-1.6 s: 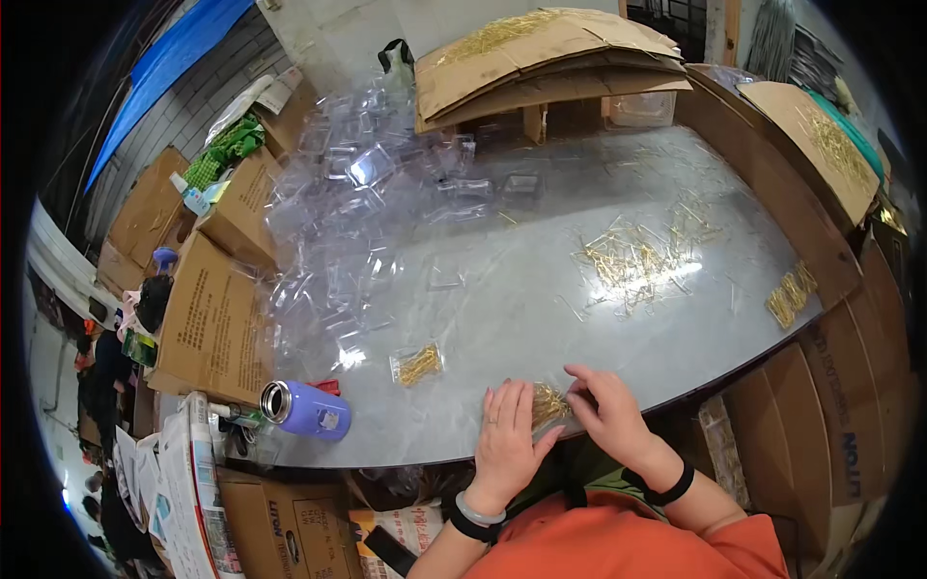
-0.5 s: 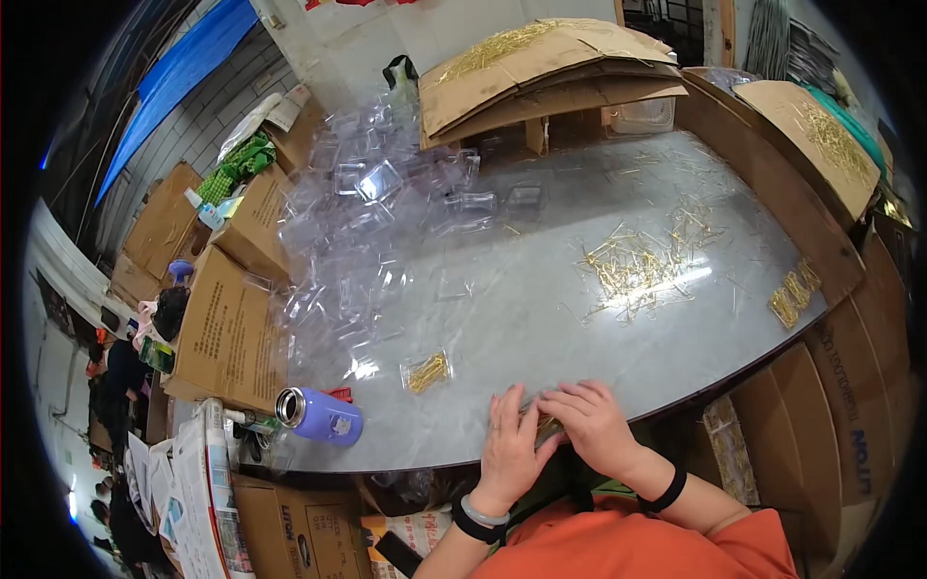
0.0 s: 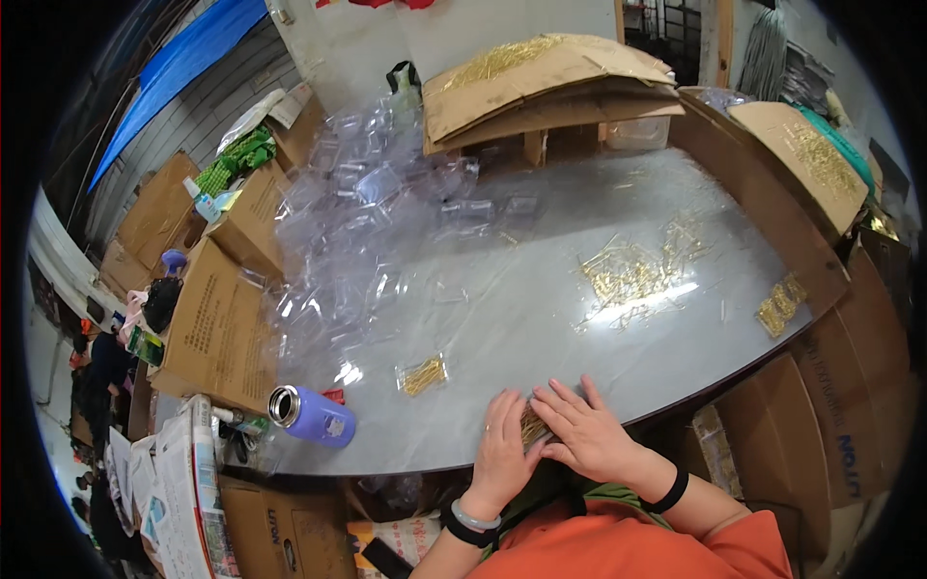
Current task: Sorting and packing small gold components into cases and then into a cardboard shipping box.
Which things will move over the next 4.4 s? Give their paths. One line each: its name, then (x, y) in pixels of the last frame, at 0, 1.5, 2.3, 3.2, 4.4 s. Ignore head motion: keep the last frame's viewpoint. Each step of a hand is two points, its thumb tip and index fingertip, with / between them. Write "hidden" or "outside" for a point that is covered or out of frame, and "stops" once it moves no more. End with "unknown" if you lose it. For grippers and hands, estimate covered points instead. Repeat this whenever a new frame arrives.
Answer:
clear plastic case of gold pins: (533, 424) (485, 399) stops
left hand: (542, 440)/(522, 398) (561, 424)/(546, 395) (556, 415)/(544, 390) (553, 413)/(541, 387) (565, 425)/(550, 394)
right hand: (543, 447)/(541, 394) (581, 376)/(588, 335) (575, 373)/(577, 343) (578, 360)/(582, 340) (582, 386)/(578, 359)

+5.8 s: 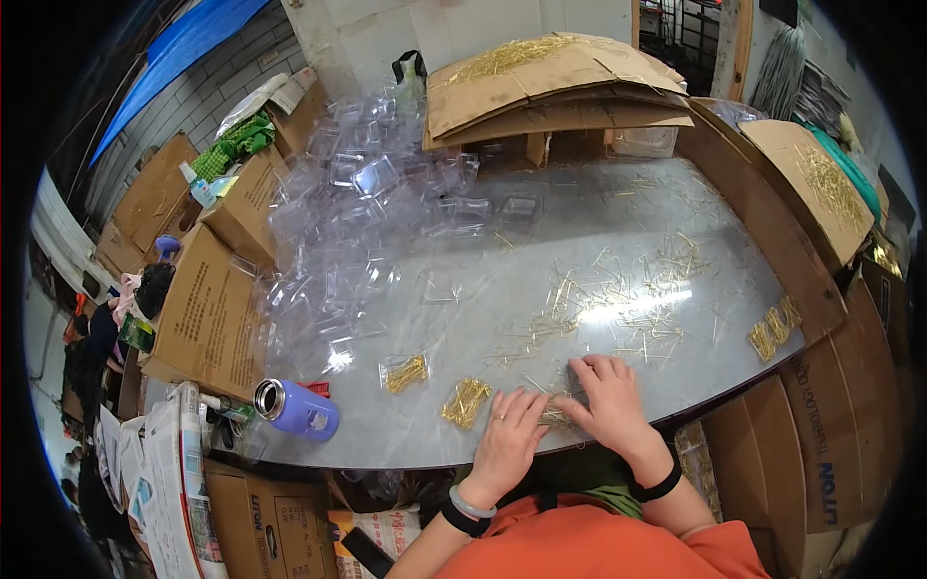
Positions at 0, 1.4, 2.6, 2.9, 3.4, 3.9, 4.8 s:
left hand: (545, 430)/(544, 395) (547, 436)/(532, 388) (548, 428)/(540, 392) (546, 428)/(539, 391) (540, 427)/(530, 390) (537, 427)/(524, 377) (551, 429)/(545, 378)
right hand: (564, 404)/(578, 364) (571, 414)/(555, 398) (588, 410)/(573, 389) (576, 411)/(573, 370) (563, 422)/(544, 382) (554, 420)/(551, 389) (565, 427)/(564, 377)

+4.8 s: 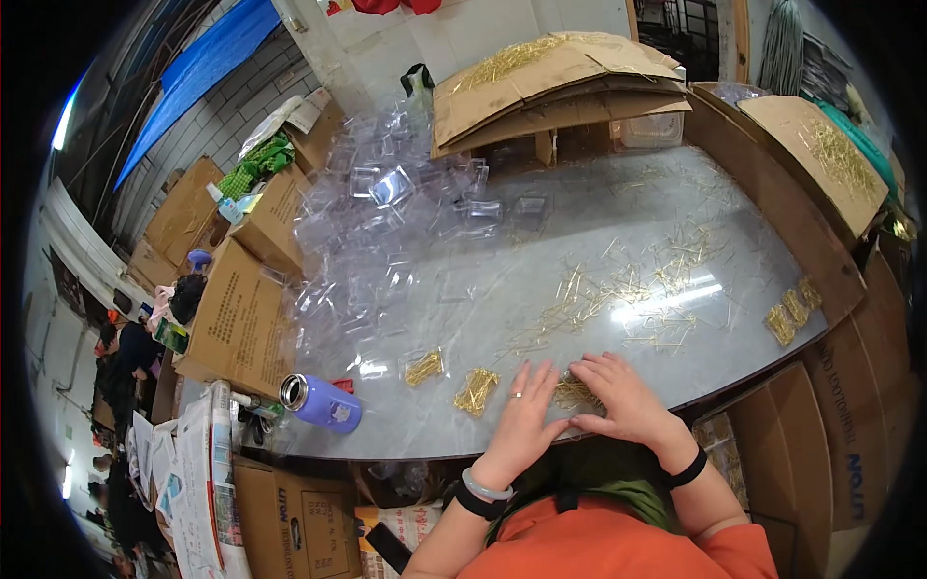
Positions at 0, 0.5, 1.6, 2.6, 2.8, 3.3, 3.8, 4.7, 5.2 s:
small bunch of gold pins: (575, 394) (582, 396) (563, 402) (555, 402) (555, 399) (556, 398) (557, 401) (567, 402) (586, 404)
left hand: (566, 420)/(558, 368) (577, 412)/(574, 368) (555, 423)/(554, 379) (539, 422)/(531, 402) (552, 413)/(544, 387) (542, 412)/(538, 403) (541, 409)/(535, 402) (556, 392)/(556, 378) (573, 416)/(573, 372)
right hand: (579, 417)/(576, 367) (595, 406)/(580, 374) (586, 404)/(581, 384) (570, 416)/(564, 384) (567, 412)/(563, 382) (569, 411)/(567, 382) (568, 416)/(568, 382) (576, 416)/(572, 386) (586, 419)/(589, 369)

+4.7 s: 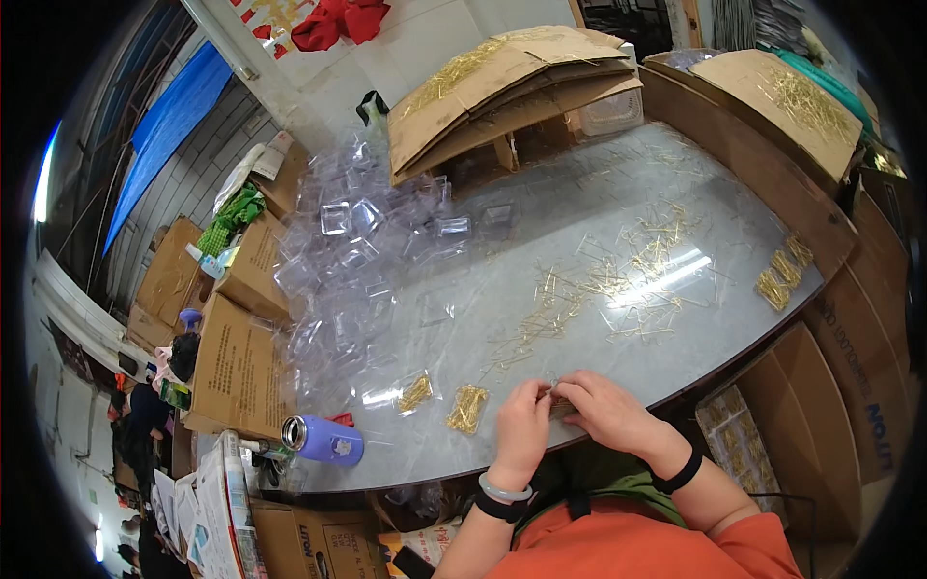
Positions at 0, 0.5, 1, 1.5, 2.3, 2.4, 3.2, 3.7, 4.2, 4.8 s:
clear plastic case of gold pins: (414, 392) (414, 392) (414, 392) (414, 392) (414, 392) (414, 392) (414, 392) (404, 420) (502, 471) (541, 464)
small bunch of gold pins: (559, 407) (578, 406) (583, 400) (563, 399) (559, 398) (558, 399) (547, 404) (545, 405) (543, 404) (576, 384)
left hand: (547, 398)/(544, 384) (568, 420)/(560, 376) (572, 417)/(567, 384) (562, 414)/(552, 386) (555, 413)/(536, 369) (554, 414)/(537, 369) (402, 413)/(404, 416) (403, 441)/(404, 442) (487, 492)/(476, 472) (525, 484)/(514, 446)
right hand: (570, 419)/(560, 391) (580, 422)/(573, 371) (587, 420)/(601, 371) (572, 416)/(567, 372) (575, 404)/(563, 374) (571, 410)/(553, 385) (576, 403)/(558, 386) (572, 404)/(558, 389) (572, 407)/(555, 388) (600, 392)/(591, 369)

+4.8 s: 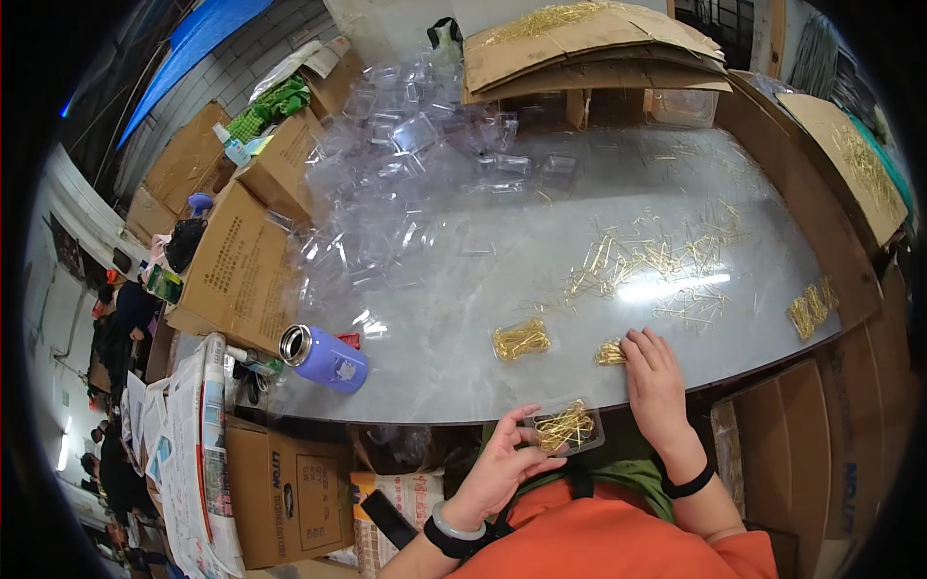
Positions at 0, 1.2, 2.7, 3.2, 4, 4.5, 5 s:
clear plastic case of gold pins: (565, 428) (561, 441) (569, 434) (588, 447) (582, 444) (565, 397) (573, 388)
small bunch of gold pins: (614, 352) (622, 349) (622, 349) (617, 346) (581, 439) hidden hidden
left hand: (541, 447)/(533, 404) (557, 445)/(554, 415) (564, 433)/(560, 410) (575, 443)/(578, 424) (573, 449)/(580, 419) (553, 416)/(532, 377) (570, 411)/(550, 366)
right hand: (632, 366)/(630, 341) (576, 454)/(580, 434) (585, 437)/(585, 420) (634, 362)/(631, 337) (602, 452)/(590, 430) (582, 395)/(571, 380) (595, 402)/(597, 361)

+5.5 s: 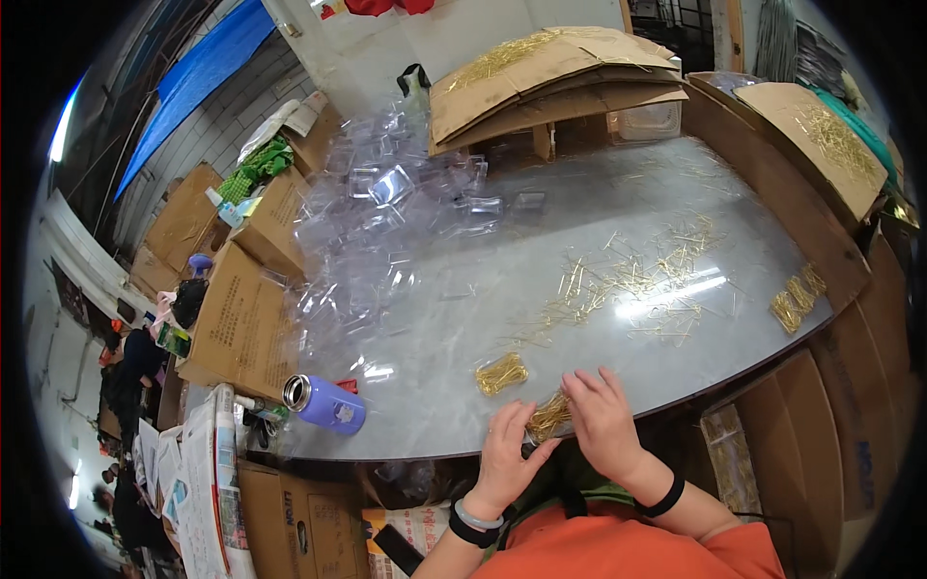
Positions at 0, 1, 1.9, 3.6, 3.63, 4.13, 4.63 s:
clear plastic case of gold pins: (549, 417) (554, 420) (555, 421) (570, 412) (567, 414) (568, 410) (567, 405)
left hand: (552, 441)/(529, 401) (559, 443)/(545, 409) (540, 443)/(511, 393) (577, 430)/(560, 391) (577, 430)/(559, 390) (574, 426)/(555, 391) (561, 421)/(550, 391)
right hand: (570, 410)/(567, 380) (565, 428)/(571, 390) (544, 439)/(549, 390) (588, 397)/(583, 383) (588, 396)/(582, 382) (588, 389)/(589, 376) (573, 427)/(571, 413)

